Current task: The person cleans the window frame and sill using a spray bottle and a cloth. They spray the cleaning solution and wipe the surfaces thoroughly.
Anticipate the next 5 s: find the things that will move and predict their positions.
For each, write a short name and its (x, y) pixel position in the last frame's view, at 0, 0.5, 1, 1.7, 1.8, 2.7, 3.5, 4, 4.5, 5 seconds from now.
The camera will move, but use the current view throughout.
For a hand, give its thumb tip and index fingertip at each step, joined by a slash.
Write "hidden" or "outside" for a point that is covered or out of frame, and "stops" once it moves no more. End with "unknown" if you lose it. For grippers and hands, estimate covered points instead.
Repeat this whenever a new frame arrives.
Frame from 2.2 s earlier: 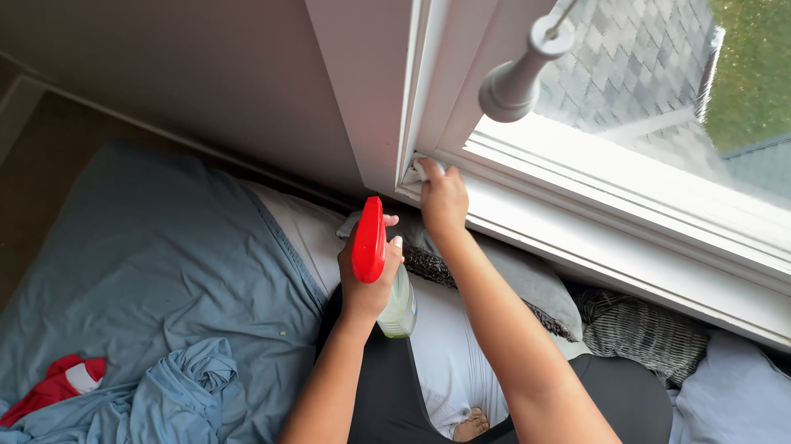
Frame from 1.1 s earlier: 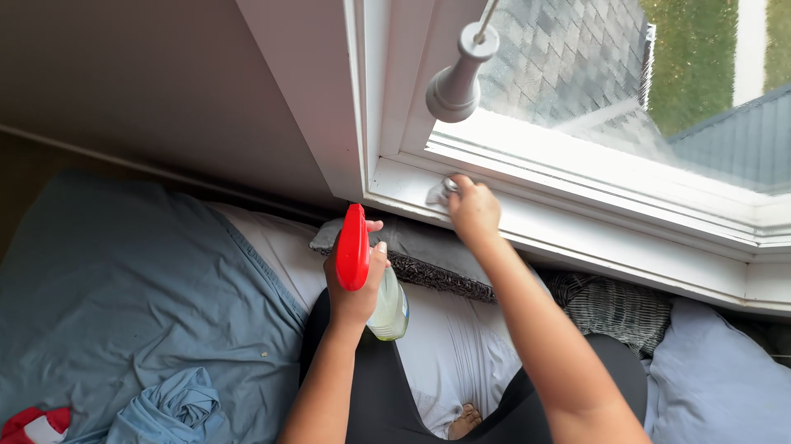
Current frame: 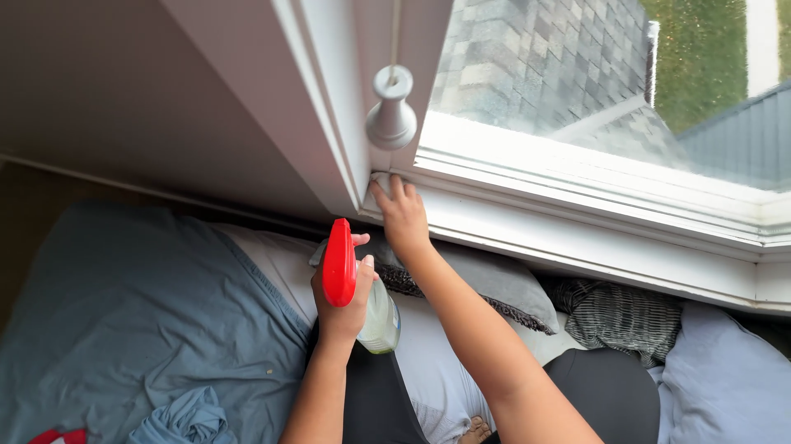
spray bottle with red trigger head: (358, 287) (365, 290) (392, 289) (419, 285) (425, 288) (404, 281) (366, 286) (384, 283) (372, 291) (396, 283)
white cleaning cloth: (383, 184) (388, 185) (462, 207) (573, 235) (567, 233) (563, 233) (436, 181) (465, 190) (437, 193) (491, 241)
left hand: (369, 259)/(363, 238) (380, 264)/(373, 242) (405, 264)/(399, 241) (436, 261)/(431, 242) (443, 262)/(436, 241) (419, 253)/(412, 237) (380, 257)/(371, 236) (399, 253)/(392, 232) (388, 262)/(382, 242) (414, 254)/(407, 232)
right hand: (388, 202)/(372, 177) (392, 201)/(378, 175) (472, 217)/(453, 196) (577, 246)/(576, 225) (563, 245)/(558, 227) (568, 245)/(563, 226) (435, 196)/(428, 173) (451, 203)/(453, 183) (434, 203)/(425, 180) (495, 223)/(499, 216)

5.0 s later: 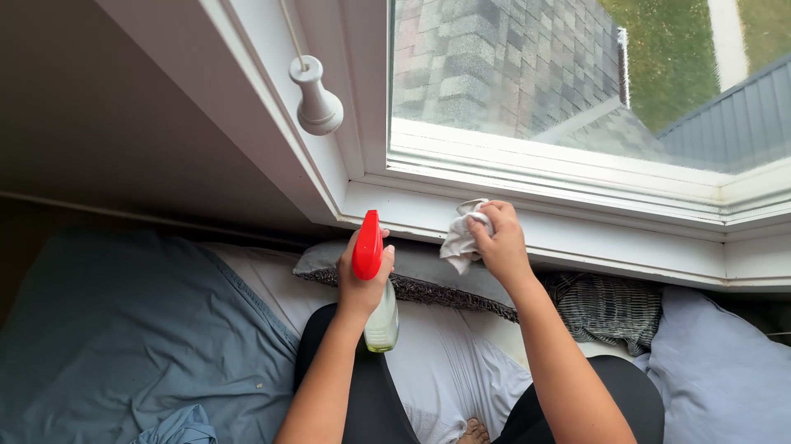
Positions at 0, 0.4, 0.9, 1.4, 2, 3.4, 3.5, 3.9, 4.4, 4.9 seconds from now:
white cleaning cloth: (465, 234) (474, 243) (399, 214) (422, 205) (435, 215) (414, 226) (416, 228) (409, 227) (440, 234) (461, 239)
left hand: (389, 249)/(382, 229) (396, 240)/(389, 229) (377, 253)/(365, 232) (379, 258)/(367, 234) (389, 255)/(377, 230) (383, 251)/(375, 229) (381, 250)/(373, 228) (381, 250)/(375, 228) (389, 249)/(383, 232) (403, 253)/(396, 232)
right hand: (467, 217)/(471, 210) (483, 227)/(481, 227) (424, 199)/(419, 196) (424, 196)/(433, 200) (414, 200)/(400, 171) (429, 208)/(400, 175) (432, 208)/(404, 174) (425, 208)/(404, 175) (468, 214)/(447, 183) (510, 223)/(492, 192)

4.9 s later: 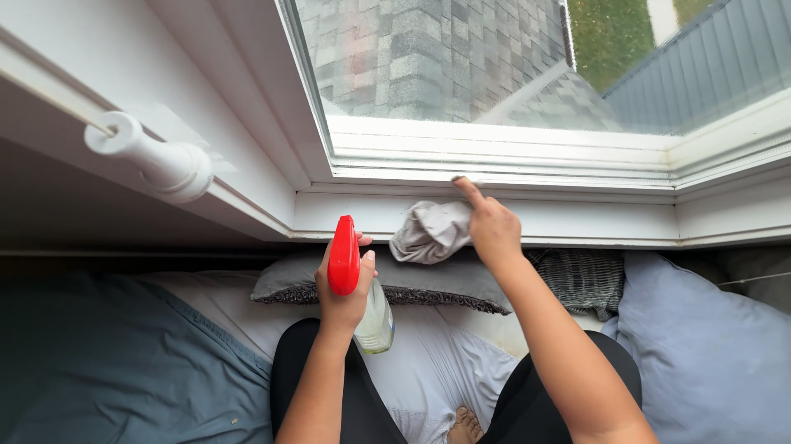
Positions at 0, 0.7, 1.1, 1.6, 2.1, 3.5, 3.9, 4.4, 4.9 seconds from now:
spray bottle with red trigger head: (357, 284) (374, 281) (375, 282) (377, 281) (380, 281) (406, 272) (400, 276) (397, 273) (404, 286)
white cleaning cloth: (433, 231) (437, 240) (456, 242) (479, 245) (509, 248) (577, 246) (590, 246) (591, 241) (556, 228)
left hand: (370, 255)/(360, 234) (393, 253)/(384, 234) (394, 253)/(386, 231) (397, 254)/(389, 233) (401, 255)/(392, 234) (429, 248)/(418, 221) (422, 252)/(412, 226) (419, 253)/(409, 229) (428, 264)/(417, 235)
right hand: (480, 209)/(458, 179) (473, 217)/(459, 183) (491, 217)/(483, 182) (521, 224)/(515, 191) (551, 227)/(541, 195) (609, 229)/(604, 198) (631, 230)/(633, 197) (621, 235)/(638, 204) (558, 230)/(575, 199)

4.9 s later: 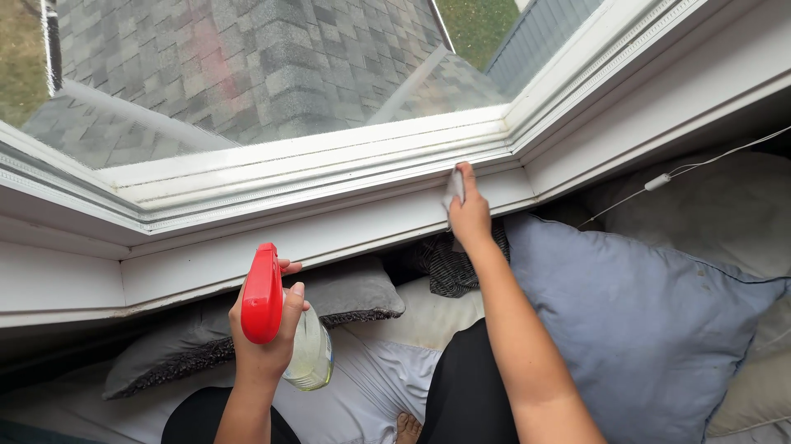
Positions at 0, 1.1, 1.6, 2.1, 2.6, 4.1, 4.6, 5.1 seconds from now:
spray bottle with red trigger head: (282, 317) (253, 341) (256, 340) (263, 332) (261, 334) (230, 348) (212, 357) (181, 364)
white cleaning cloth: (454, 194) (437, 187) (415, 208) (502, 179) (415, 197) (474, 174) (340, 205) (224, 240)
left hand: (300, 285)/(285, 258) (265, 308)/(251, 280) (269, 307)/(255, 281) (276, 299)/(262, 274) (274, 300)/(263, 275) (238, 314)/(225, 289) (219, 319)/(203, 296) (186, 328)/(177, 307)
right hand: (457, 196)/(461, 161) (510, 180)/(508, 171) (438, 209)/(440, 196) (484, 187)/(498, 184) (413, 208)/(420, 205) (466, 173)/(485, 161) (345, 225)/(339, 202) (249, 254)/(230, 242)

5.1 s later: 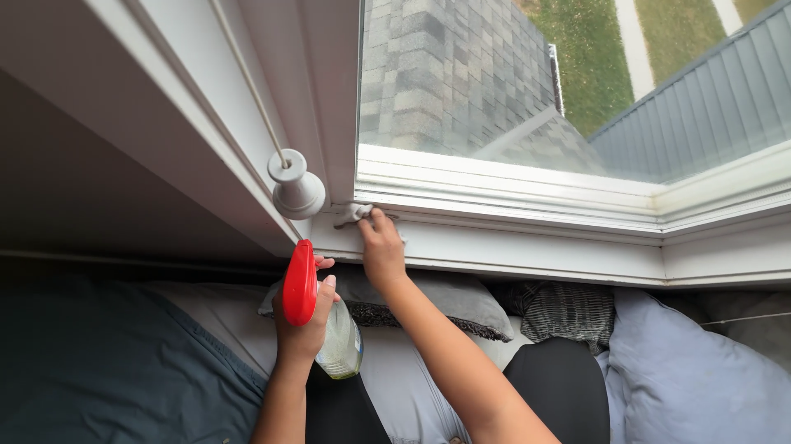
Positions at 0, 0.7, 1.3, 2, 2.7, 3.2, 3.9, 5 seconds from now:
spray bottle with red trigger head: (316, 310) (275, 318) (277, 331) (287, 339) (289, 339) (272, 347) (228, 363) (463, 433)
white cleaning cloth: (357, 216) (320, 226) (335, 245) (331, 245) (313, 161) (326, 240) (294, 229) (494, 333)
left hand: (331, 280)/(326, 259) (288, 290)/(282, 268) (290, 301)/(282, 280) (302, 306)/(290, 281) (303, 296)/(278, 270) (290, 303)/(261, 269) (254, 319)/(219, 288) (498, 414)/(493, 368)
right hand: (372, 236)/(362, 220) (311, 243)/(303, 228) (350, 257)/(338, 251) (344, 271)/(333, 257) (332, 183)/(310, 178) (330, 241)/(313, 232) (311, 225)/(301, 220) (548, 343)/(512, 329)

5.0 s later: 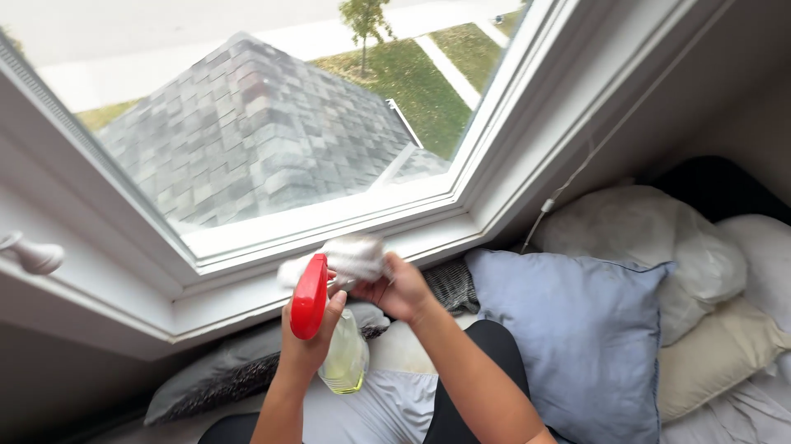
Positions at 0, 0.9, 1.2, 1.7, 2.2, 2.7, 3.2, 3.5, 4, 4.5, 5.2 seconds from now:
spray bottle with red trigger head: (325, 323) (433, 160) (459, 105) (437, 127) (418, 132) (388, 154) (394, 204) (369, 209) (354, 213) (321, 231) (250, 264)
white cleaning cloth: (346, 260) (585, 6) outside (569, 61) (581, 57) (538, 32) (462, 191) (500, 87) (435, 206) (367, 217) (288, 251)
left hand: (340, 296)/(330, 272) (466, 113)/(451, 98) (503, 58)/(484, 52) (483, 76)/(465, 76) (454, 83)/(436, 72) (410, 117)/(399, 103) (408, 173)/(400, 159) (386, 186)/(377, 169) (368, 191)/(356, 175) (332, 211)/(320, 195) (257, 240)/(243, 224)
right hand: (386, 247)/(357, 251) (568, 26)/(576, 7) (578, 23)/(581, 10) (554, 93)/(552, 86) (558, 80)/(558, 73) (521, 56)/(532, 42) (459, 197)/(460, 184) (486, 111)/(494, 100) (433, 205)/(435, 200) (366, 221)/(368, 216) (292, 251)/(289, 244)

